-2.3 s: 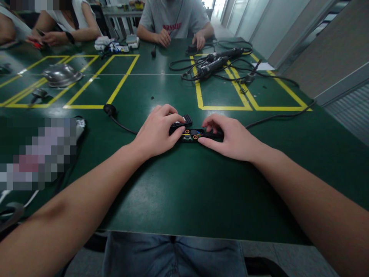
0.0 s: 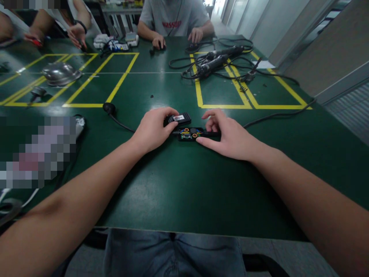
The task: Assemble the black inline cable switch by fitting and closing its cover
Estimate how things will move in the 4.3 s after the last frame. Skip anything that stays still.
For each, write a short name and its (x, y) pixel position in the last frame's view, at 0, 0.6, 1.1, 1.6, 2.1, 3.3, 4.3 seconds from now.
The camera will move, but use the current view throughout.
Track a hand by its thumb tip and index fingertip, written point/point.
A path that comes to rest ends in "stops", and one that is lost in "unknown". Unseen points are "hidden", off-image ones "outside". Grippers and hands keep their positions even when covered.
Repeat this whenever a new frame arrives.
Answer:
black switch cover with white label: (179, 119) (193, 131) (193, 131) (179, 117) (181, 118) (181, 118) (192, 130)
left hand: (175, 123)/(179, 118) (186, 138)/(190, 129) (188, 140)/(192, 129) (175, 123)/(177, 116) (178, 135)/(176, 136) (179, 125)/(178, 129) (186, 139)/(190, 129)
right hand: (195, 140)/(199, 121) (196, 138)/(199, 131) (195, 141)/(198, 133) (199, 137)/(203, 128) (203, 136)/(206, 134) (205, 133)/(205, 135) (196, 139)/(196, 131)

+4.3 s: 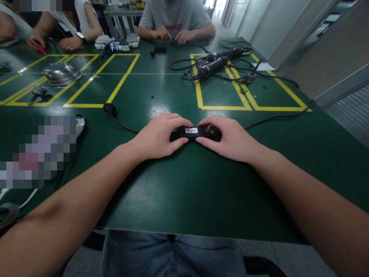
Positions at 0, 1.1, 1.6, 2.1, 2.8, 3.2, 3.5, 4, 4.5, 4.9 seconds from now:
black switch cover with white label: (192, 131) (194, 133) (178, 118) (182, 119) (182, 119) (182, 119) (182, 119) (182, 119) (180, 119) (178, 120)
left hand: (186, 140)/(191, 130) (188, 141)/(191, 128) (173, 124)/(175, 116) (181, 136)/(179, 137) (180, 134)/(180, 135) (179, 134)/(177, 137) (180, 133)/(177, 137) (180, 133)/(176, 138) (179, 126)/(180, 124) (173, 124)/(176, 119)
right hand: (196, 140)/(196, 132) (198, 141)/(198, 132) (198, 138)/(203, 125) (201, 138)/(204, 137) (205, 135)/(207, 135) (204, 135)/(206, 136) (204, 136)/(207, 137) (203, 135)/(206, 138) (203, 136)/(205, 137) (202, 137)/(204, 136)

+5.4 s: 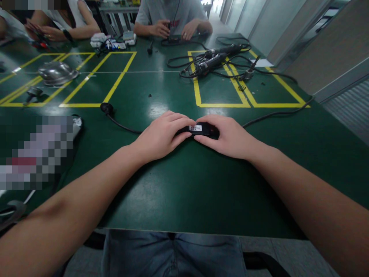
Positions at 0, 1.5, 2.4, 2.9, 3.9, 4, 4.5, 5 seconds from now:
black switch cover with white label: (196, 129) (192, 130) (192, 130) (192, 123) (168, 112) stops
left hand: (190, 133)/(195, 129) (185, 139)/(187, 130) (185, 138)/(187, 131) (183, 128)/(186, 103) (180, 134)/(177, 136) (181, 134)/(177, 135) (182, 132)/(179, 131) (177, 133)/(175, 136)
right hand: (194, 138)/(192, 127) (197, 140)/(196, 132) (197, 140)/(196, 132) (196, 139)/(196, 122) (200, 136)/(204, 134) (201, 135)/(204, 133) (204, 132)/(205, 133) (203, 134)/(204, 136)

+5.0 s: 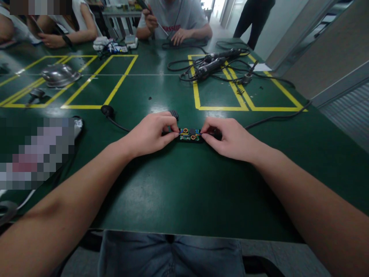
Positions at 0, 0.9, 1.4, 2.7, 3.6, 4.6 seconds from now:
black switch cover with white label: (168, 115) (168, 115) (168, 115) (168, 121) (191, 133) (191, 134)
left hand: (177, 135)/(174, 138) (178, 134)/(176, 138) (180, 134)/(177, 138) (168, 125)/(171, 118) (188, 140)/(195, 129) (185, 142)/(195, 131)
right hand: (202, 137)/(203, 138) (201, 136)/(203, 139) (200, 136)/(204, 140) (198, 137)/(198, 139) (192, 141)/(193, 134) (191, 142)/(192, 134)

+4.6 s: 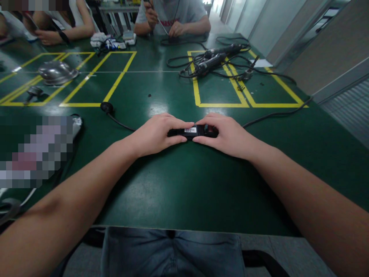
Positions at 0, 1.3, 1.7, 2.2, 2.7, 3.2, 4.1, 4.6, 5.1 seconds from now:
black switch cover with white label: (191, 131) (169, 114) (171, 112) (171, 112) (171, 112) (171, 112) (171, 112) (169, 114) (168, 115)
left hand: (184, 139)/(195, 128) (169, 120)/(171, 117) (177, 134)/(179, 135) (180, 133)/(179, 132) (177, 131)/(177, 134) (176, 131)/(178, 134) (177, 131)/(173, 134) (177, 124)/(182, 115) (169, 120)/(176, 113)
right hand: (191, 139)/(192, 131) (201, 137)/(205, 131) (199, 136)/(203, 134) (201, 134)/(205, 133) (201, 133)/(203, 134) (202, 133)/(204, 135) (199, 134)/(202, 136) (201, 136)/(202, 137) (199, 136)/(196, 130)

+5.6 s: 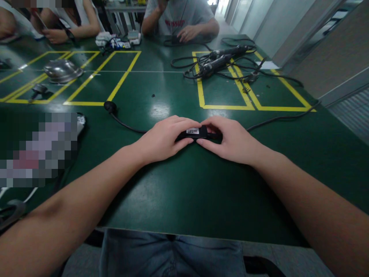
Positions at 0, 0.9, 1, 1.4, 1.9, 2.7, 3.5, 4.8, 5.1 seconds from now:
right hand: (197, 141)/(199, 134) (197, 140)/(196, 134) (197, 141)/(196, 133) (196, 141)/(194, 132) (196, 141)/(192, 131) (196, 147)/(195, 133) (194, 146)/(194, 135) (196, 142)/(192, 133) (196, 142)/(192, 132)

